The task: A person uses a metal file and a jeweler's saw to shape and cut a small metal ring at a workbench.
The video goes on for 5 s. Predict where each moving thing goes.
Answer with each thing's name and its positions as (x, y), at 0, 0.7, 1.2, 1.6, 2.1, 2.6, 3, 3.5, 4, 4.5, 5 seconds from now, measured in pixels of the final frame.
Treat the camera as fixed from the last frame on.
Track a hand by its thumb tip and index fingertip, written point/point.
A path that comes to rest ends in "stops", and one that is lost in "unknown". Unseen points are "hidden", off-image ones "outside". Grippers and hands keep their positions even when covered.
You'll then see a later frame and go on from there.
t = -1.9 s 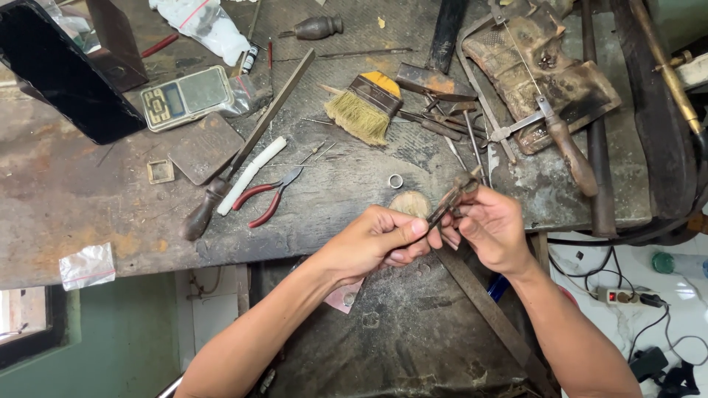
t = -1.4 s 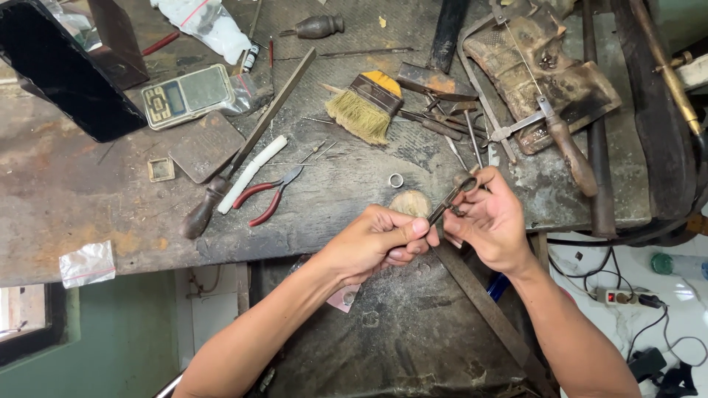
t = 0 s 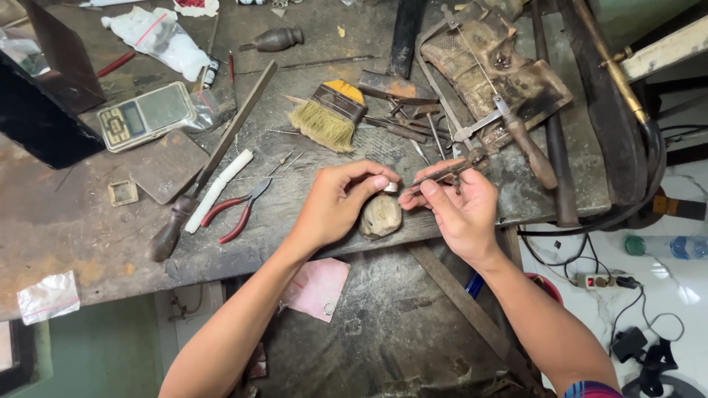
metal spring dividers: (445, 174) (443, 176) (443, 177) (446, 177) (451, 182) (452, 190) (440, 188) (439, 186) (441, 189) (461, 192) (442, 171)
left hand: (388, 177)/(398, 174) (390, 194)/(396, 184) (382, 186)/(394, 179) (382, 185)/(389, 181) (382, 189)/(388, 178) (383, 185)/(387, 173) (387, 190)/(389, 178) stops
right hand: (426, 181)/(427, 172) (424, 186)/(425, 177) (421, 187)/(424, 180) (421, 186)/(425, 181) (430, 193)/(430, 150) (456, 202)/(438, 194) (443, 200)/(427, 193) (442, 197)/(429, 194) (442, 197)/(434, 194) (432, 197)/(433, 178) (417, 196)/(425, 169)

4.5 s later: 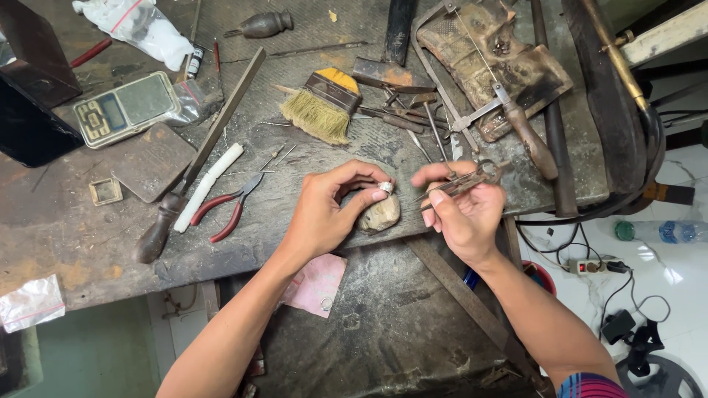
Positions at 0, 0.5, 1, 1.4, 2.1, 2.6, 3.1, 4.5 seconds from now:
metal spring dividers: (460, 185) (441, 164) (432, 164) (429, 164) (429, 166) (429, 166) (435, 160) (417, 195)
small silver ring: (386, 187) (386, 185) (386, 184) (385, 184) (385, 184) (385, 184) (369, 181) (364, 177)
left hand: (385, 190)/(388, 177) (386, 189)/(388, 175) (385, 189)/(390, 176) (386, 189)/(389, 178) (385, 188)/(388, 178) (385, 188)/(388, 178) (365, 173)/(367, 168) (389, 207)/(394, 233)
right hand: (431, 191)/(431, 171) (415, 190)/(423, 161) (411, 176)/(422, 163) (411, 176)/(421, 165) (409, 178)/(420, 168) (408, 178)/(420, 171) (433, 164)/(423, 163) (406, 208)/(416, 191)

